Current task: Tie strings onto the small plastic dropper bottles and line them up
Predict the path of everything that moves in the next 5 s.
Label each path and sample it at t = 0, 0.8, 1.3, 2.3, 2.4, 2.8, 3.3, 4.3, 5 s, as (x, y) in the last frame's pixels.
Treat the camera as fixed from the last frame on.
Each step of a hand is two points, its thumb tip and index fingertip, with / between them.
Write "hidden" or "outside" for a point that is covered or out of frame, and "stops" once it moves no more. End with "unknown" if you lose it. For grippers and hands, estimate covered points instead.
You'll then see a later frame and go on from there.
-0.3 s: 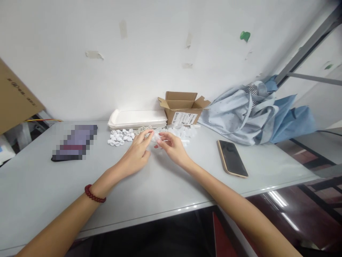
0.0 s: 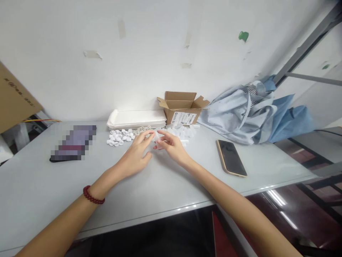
small translucent dropper bottle: (157, 138) (153, 142) (153, 143) (140, 158) (139, 158) (137, 158) (136, 158) hidden (136, 161)
left hand: (148, 152)/(160, 134) (151, 139)/(152, 143) (151, 144)/(152, 141) (140, 163)/(143, 148) (139, 163)/(142, 147) (137, 166)/(140, 150) (137, 166)/(139, 151) (149, 145)/(152, 142) (144, 134)/(148, 128)
right hand: (156, 141)/(156, 132) (152, 145)/(154, 139) (153, 146)/(158, 141) (144, 168)/(142, 156) (143, 170)/(141, 157) (143, 174)/(138, 157) (143, 176)/(138, 157) (162, 144)/(160, 140) (162, 145)/(163, 143)

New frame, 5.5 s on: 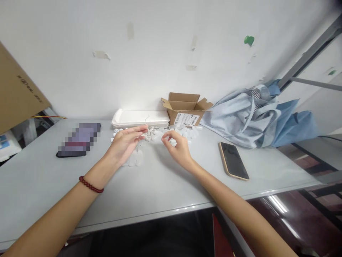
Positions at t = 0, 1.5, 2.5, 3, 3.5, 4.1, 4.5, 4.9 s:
small translucent dropper bottle: (172, 141) (157, 142) (153, 147) (146, 158) stops
left hand: (145, 133)/(148, 129) (152, 137)/(147, 137) (155, 155)/(156, 144) (147, 165)/(148, 153) (146, 165)/(148, 151) (148, 142)/(152, 144) (150, 143)/(151, 149) (141, 131)/(145, 124)
right hand: (165, 139)/(163, 140) (156, 147)/(159, 144) (153, 149)/(153, 144) (150, 160)/(148, 155) (149, 161)/(147, 156) (153, 156)/(149, 152) (170, 141)/(162, 138) (184, 139)/(178, 141)

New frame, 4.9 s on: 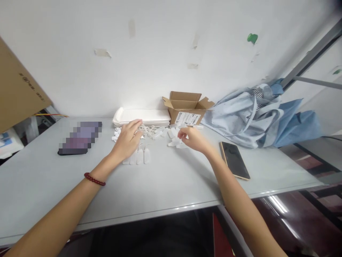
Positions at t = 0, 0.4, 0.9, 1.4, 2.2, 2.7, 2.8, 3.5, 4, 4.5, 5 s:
small translucent dropper bottle: hidden (181, 146) (171, 141) (161, 138) (163, 137) (160, 140) (160, 140) (160, 140) (159, 139) (154, 146) (152, 154)
left hand: (142, 130)/(146, 122) (142, 133)/(145, 119) (143, 135)/(146, 117) (155, 146)/(163, 132) (153, 150)/(164, 131) (156, 135)/(155, 137) (157, 135)/(156, 136) (156, 136)/(157, 139) (158, 145)/(160, 134) (159, 155)/(159, 141) (152, 160)/(154, 149)
right hand: (185, 138)/(179, 140) (187, 149)/(182, 146) (173, 145)/(174, 143) (161, 143)/(162, 141) (163, 141)/(161, 131) (160, 145)/(158, 137) (159, 146)/(157, 138) (159, 145)/(158, 137) (158, 143)/(161, 138) (155, 148)/(157, 145) (154, 156)/(154, 157)

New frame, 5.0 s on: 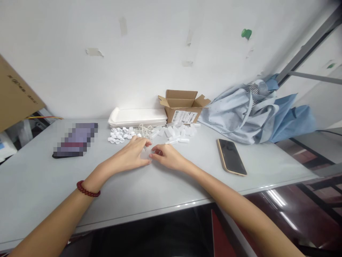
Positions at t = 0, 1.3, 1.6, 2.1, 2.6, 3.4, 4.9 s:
small translucent dropper bottle: hidden hidden (168, 143) (168, 143) (167, 142) (156, 140) (153, 139)
left hand: (149, 160)/(151, 149) (145, 141)/(147, 145) (145, 139)/(146, 146) (139, 129)/(144, 129) (135, 128)/(133, 127) (146, 128)/(146, 130) (152, 139)/(149, 129)
right hand: (151, 156)/(151, 157) (170, 143)/(163, 140) (175, 146)/(165, 142) (173, 146)/(166, 143) (168, 144)/(163, 140) (159, 143)/(156, 134) (154, 143)/(156, 137)

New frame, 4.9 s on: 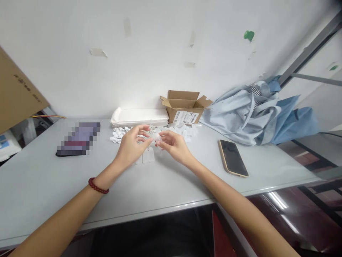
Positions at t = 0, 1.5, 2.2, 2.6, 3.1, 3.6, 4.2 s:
small translucent dropper bottle: (155, 138) (156, 153) (157, 153) (158, 156) stops
small translucent dropper bottle: hidden hidden hidden hidden (183, 141) (173, 140) (153, 149)
left hand: (154, 139)/(151, 129) (157, 160)/(161, 147) (158, 160)/(160, 143) (123, 138)/(127, 136) (128, 141)/(130, 141) (134, 130)/(136, 131) (151, 140)/(151, 140)
right hand: (156, 143)/(158, 137) (162, 152)/(158, 154) (162, 151)/(158, 153) (182, 136)/(179, 136) (189, 144)/(186, 140) (175, 145)/(175, 142) (152, 155)/(154, 150)

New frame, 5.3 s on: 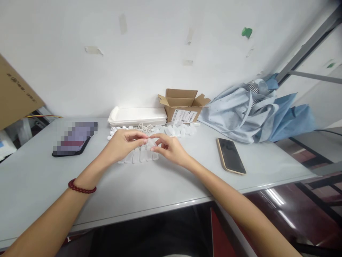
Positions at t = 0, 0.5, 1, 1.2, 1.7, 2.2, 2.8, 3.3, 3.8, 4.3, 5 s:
small translucent dropper bottle: (151, 143) (155, 142) (158, 143) (158, 145) (159, 152) stops
small translucent dropper bottle: hidden hidden hidden hidden hidden hidden hidden (173, 133) (164, 133) (156, 142) (156, 142)
left hand: (148, 141)/(150, 139) (152, 141)/(156, 141) (159, 151)/(161, 137) (159, 152)/(161, 139) (161, 158)/(160, 145) (161, 157)/(160, 145) (127, 136)/(135, 133) (128, 129)/(133, 126) (147, 133)/(148, 130) (154, 137)/(154, 134) (154, 138)/(153, 135)
right hand: (150, 149)/(150, 140) (151, 146)/(155, 138) (155, 141)/(160, 138) (157, 140)/(160, 141) (162, 146)/(160, 148) (162, 147)/(160, 148) (172, 133)/(169, 130) (172, 135)/(169, 132) (162, 135)/(167, 139) (152, 147)/(159, 149) (153, 146)/(157, 144)

